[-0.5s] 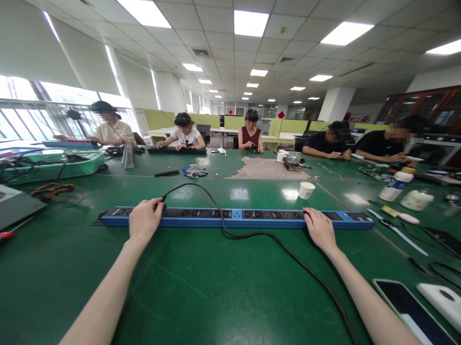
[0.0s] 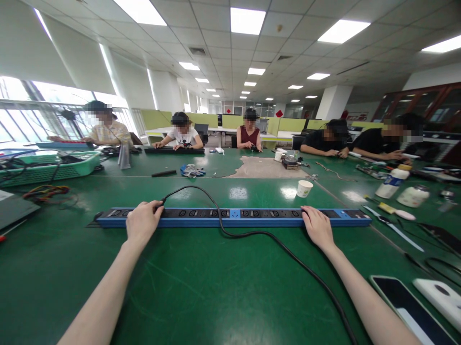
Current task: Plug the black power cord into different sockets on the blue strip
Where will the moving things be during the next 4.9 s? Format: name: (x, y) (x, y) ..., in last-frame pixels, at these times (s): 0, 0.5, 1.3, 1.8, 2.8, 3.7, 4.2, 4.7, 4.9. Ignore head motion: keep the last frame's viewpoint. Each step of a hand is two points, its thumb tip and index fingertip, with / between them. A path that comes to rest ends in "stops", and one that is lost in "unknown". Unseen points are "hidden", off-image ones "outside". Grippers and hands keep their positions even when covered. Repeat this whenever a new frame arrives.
left hand: (163, 206)/(161, 204) (161, 205)/(159, 201) (170, 204)/(165, 202) (170, 204)/(167, 202) (172, 204)/(169, 202) (175, 206)/(171, 205) (173, 205)/(170, 202) (189, 203)/(187, 196) (183, 205)/(185, 199)

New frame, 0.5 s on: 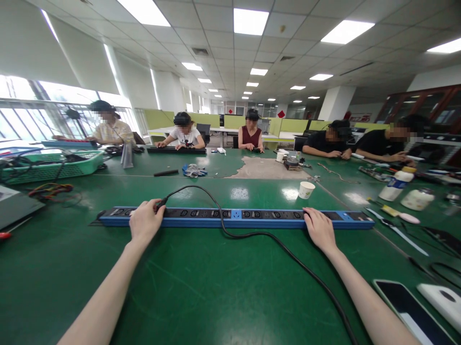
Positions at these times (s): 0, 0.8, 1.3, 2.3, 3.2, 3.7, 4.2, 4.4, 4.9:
left hand: (164, 205)/(161, 201) (172, 204)/(167, 202) (172, 204)/(169, 202) (174, 204)/(171, 202) (177, 206)/(173, 205) (175, 204)/(172, 202) (191, 203)/(189, 196) (185, 205)/(187, 199) (195, 209)/(200, 205)

